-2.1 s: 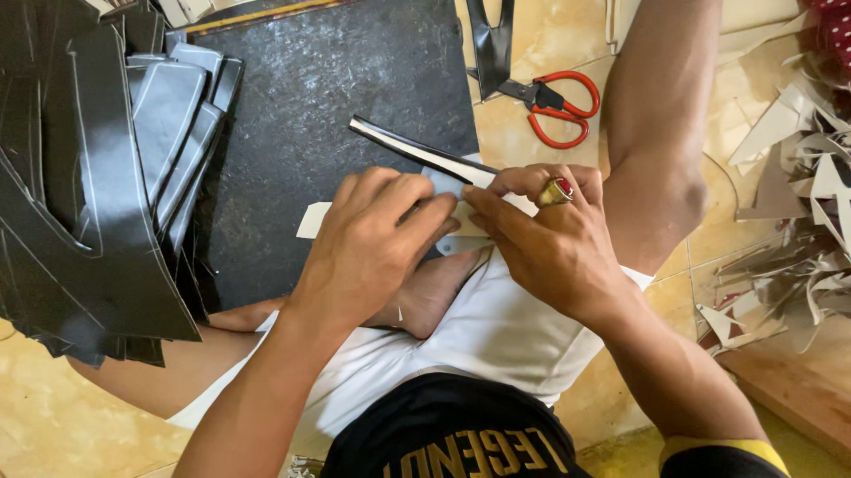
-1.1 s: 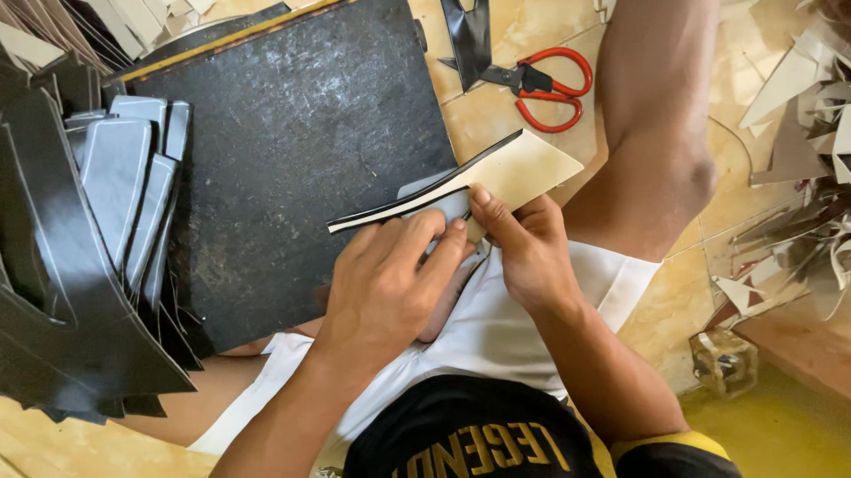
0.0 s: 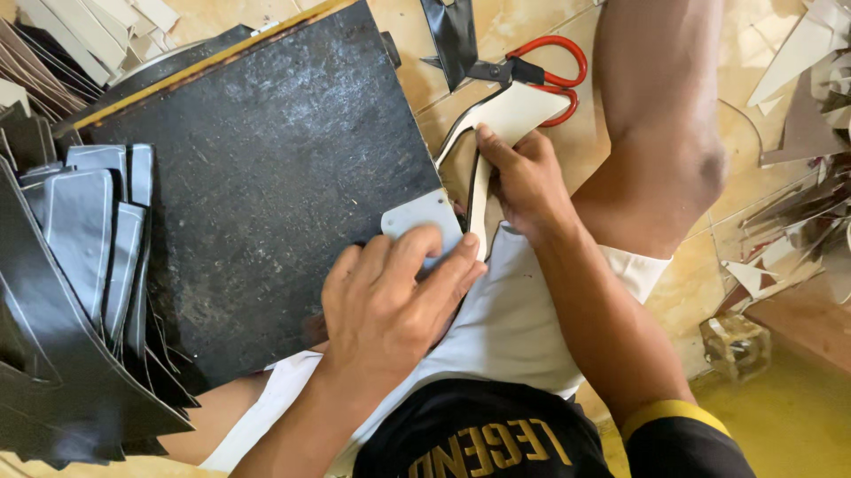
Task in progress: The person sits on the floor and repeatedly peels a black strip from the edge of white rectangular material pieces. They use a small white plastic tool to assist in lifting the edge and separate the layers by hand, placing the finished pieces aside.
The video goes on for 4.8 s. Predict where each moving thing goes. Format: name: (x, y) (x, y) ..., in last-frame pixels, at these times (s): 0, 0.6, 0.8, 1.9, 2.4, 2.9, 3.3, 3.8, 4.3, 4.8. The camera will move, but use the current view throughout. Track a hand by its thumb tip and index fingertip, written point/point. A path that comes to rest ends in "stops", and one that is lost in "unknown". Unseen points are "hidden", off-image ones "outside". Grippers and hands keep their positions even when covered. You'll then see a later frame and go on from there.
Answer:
black and cream V-shaped leather piece: (495, 122) (357, 291) (266, 323) (276, 334) (292, 327) (431, 299) (460, 267) (474, 226) (501, 203) outside
left hand: (478, 269)/(471, 244) (322, 290)/(154, 220) (213, 327)/(118, 326) (427, 280)/(429, 263) (442, 273)/(431, 245) (445, 268)/(433, 242) (449, 267)/(439, 244) (455, 270)/(449, 242) (455, 272)/(464, 237) (415, 261)/(422, 238)
right hand: (480, 130)/(469, 141) (464, 286)/(469, 226) (449, 247)/(455, 228) (481, 219)/(470, 202) (469, 174)/(467, 192) (461, 149)/(461, 172) (464, 140)/(466, 160) (501, 115)/(513, 128) (592, 126)/(517, 124) outside

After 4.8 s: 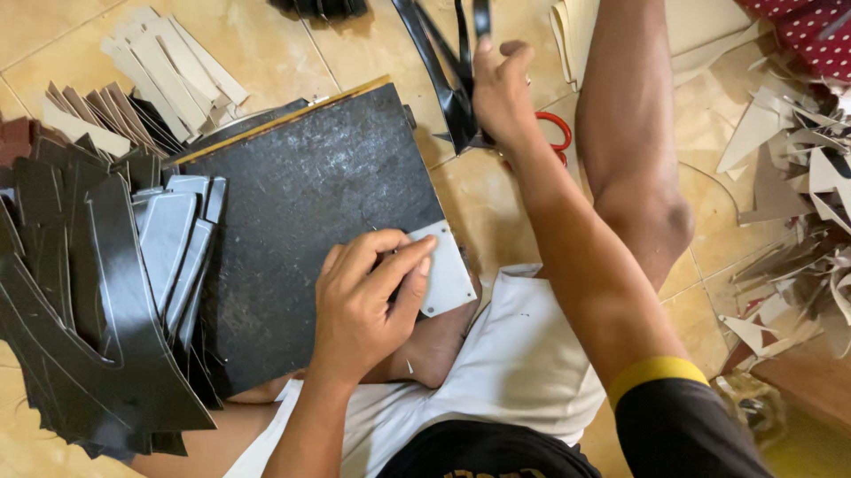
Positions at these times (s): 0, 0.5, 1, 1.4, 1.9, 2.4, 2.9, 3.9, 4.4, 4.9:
black and cream V-shaped leather piece: (472, 60) (481, 68) (516, 83) stops
black and cream V-shaped leather piece: (120, 365) (120, 365) (120, 365) (101, 358) (161, 384) (417, 293) (434, 301) (479, 274) (482, 261) (480, 254)
left hand: (424, 265)/(429, 244) (422, 257)/(425, 238) (256, 323)/(226, 313) (175, 357)/(50, 355) outside/(138, 414) (435, 370)/(425, 333) (436, 295)/(429, 272) (447, 281)/(442, 262) (451, 276)/(446, 252) (467, 275)/(464, 253)
right hand: (481, 41)/(505, 42) (469, 82)/(511, 29) (505, 113)/(528, 75) (516, 231)/(518, 212) (465, 362)/(446, 328) (447, 287)/(443, 255) (468, 266)/(447, 259) (471, 201)/(470, 218) (471, 202)/(471, 218) (480, 195)/(483, 212)

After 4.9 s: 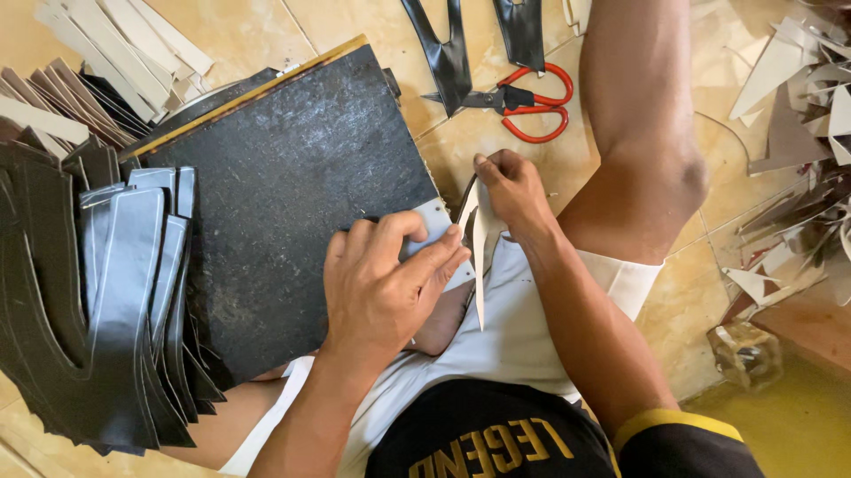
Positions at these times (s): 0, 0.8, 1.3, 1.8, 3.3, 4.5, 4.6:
black and cream V-shaped leather piece: (479, 226) (428, 292) (291, 279) (294, 279) (373, 217) (409, 213) (408, 211)
left hand: (464, 255)/(459, 233) (410, 297)/(396, 244) (417, 285)/(407, 250) (421, 292)/(420, 265) (444, 243)/(445, 240) (438, 251)/(441, 242) (441, 252)/(444, 242)
right hand: (477, 158)/(481, 176) (465, 321)/(466, 310) (451, 250)/(436, 234) (477, 257)/(439, 249) (467, 183)/(464, 201) (471, 170)/(469, 189) (475, 168)/(474, 186)

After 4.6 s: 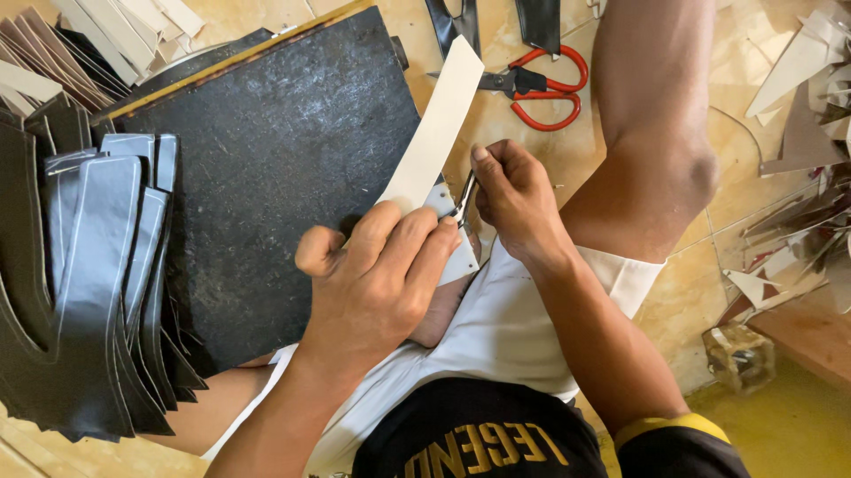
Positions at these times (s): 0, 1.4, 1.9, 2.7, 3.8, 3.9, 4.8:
black and cream V-shaped leather piece: (406, 193) (430, 257) (443, 243) (457, 202) (481, 168) (478, 162) (573, 117)
left hand: (439, 238)/(444, 228) (434, 256)/(414, 211) (407, 238)/(411, 206) (389, 276)/(413, 243) (438, 265)/(446, 237) (440, 262)/(445, 236) (462, 266)/(450, 230)
right hand: (479, 150)/(476, 170) (454, 230)/(437, 209) (467, 220)/(465, 169) (493, 247)/(445, 228) (475, 179)/(465, 185) (472, 175)/(465, 176) (564, 126)/(552, 128)

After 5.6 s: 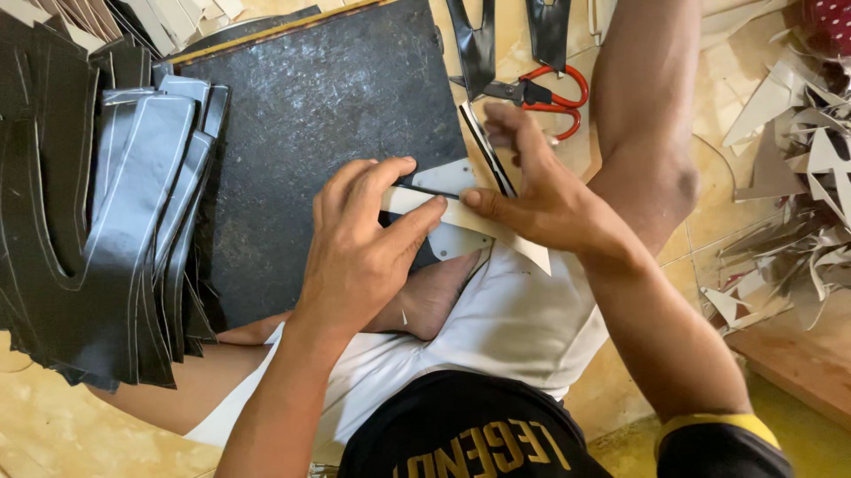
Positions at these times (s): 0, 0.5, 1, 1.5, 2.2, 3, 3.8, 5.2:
black and cream V-shaped leather piece: (499, 223) (504, 216) (462, 321) (294, 249) (298, 228) (337, 247) (486, 222) (812, 331)
left hand: (422, 229)/(440, 206) (434, 214)/(422, 180) (457, 263)/(411, 193) (400, 238)/(430, 217) (430, 242)/(448, 214) (458, 234)/(460, 200) (461, 234)/(464, 205) (653, 325)/(644, 212)
right hand: (469, 192)/(491, 112) (472, 210)/(475, 133) (464, 330)/(476, 289) (487, 215)/(472, 190) (518, 212)/(482, 201) (493, 162)/(489, 182) (490, 152)/(491, 169) outside/(807, 298)

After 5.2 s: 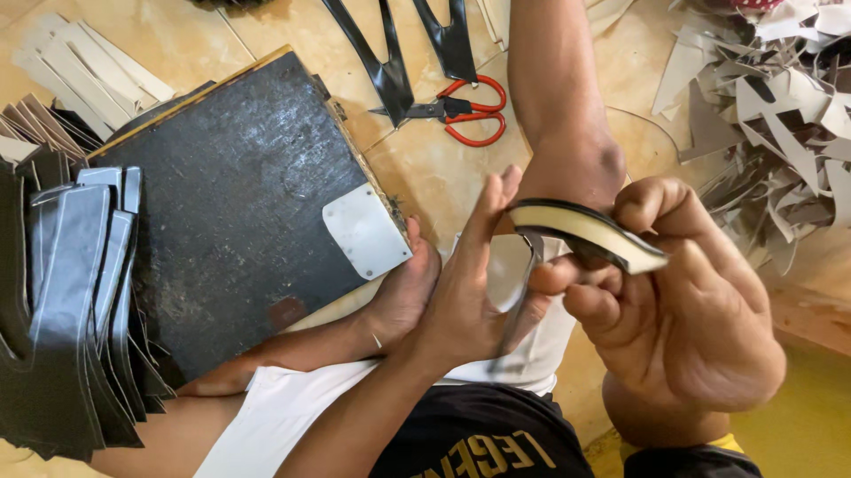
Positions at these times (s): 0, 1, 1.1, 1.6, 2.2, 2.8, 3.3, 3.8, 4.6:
black and cream V-shaped leather piece: (578, 232) (474, 52) (457, 28) (449, 45) (436, 55) stops
black and cream V-shaped leather piece: (29, 369) (29, 369) (29, 369) (29, 369) (28, 405) (66, 454) (373, 253) (373, 253) (392, 258)
left hand: (550, 281)/(503, 182) (391, 239)/(311, 160) (341, 264)/(286, 202) (136, 363)/outside (128, 381)/outside outside (185, 249)/(160, 215) (377, 257)/(366, 224) (388, 237)/(380, 223)
right hand: (714, 254)/(648, 218) (495, 61)/(508, 34) (468, 35)/(480, 13) (443, 74)/(473, 19) (481, 164)/(483, 145) (415, 277)/(401, 249) (427, 222)/(420, 202) (405, 223)/(380, 211) (403, 186)/(411, 201)

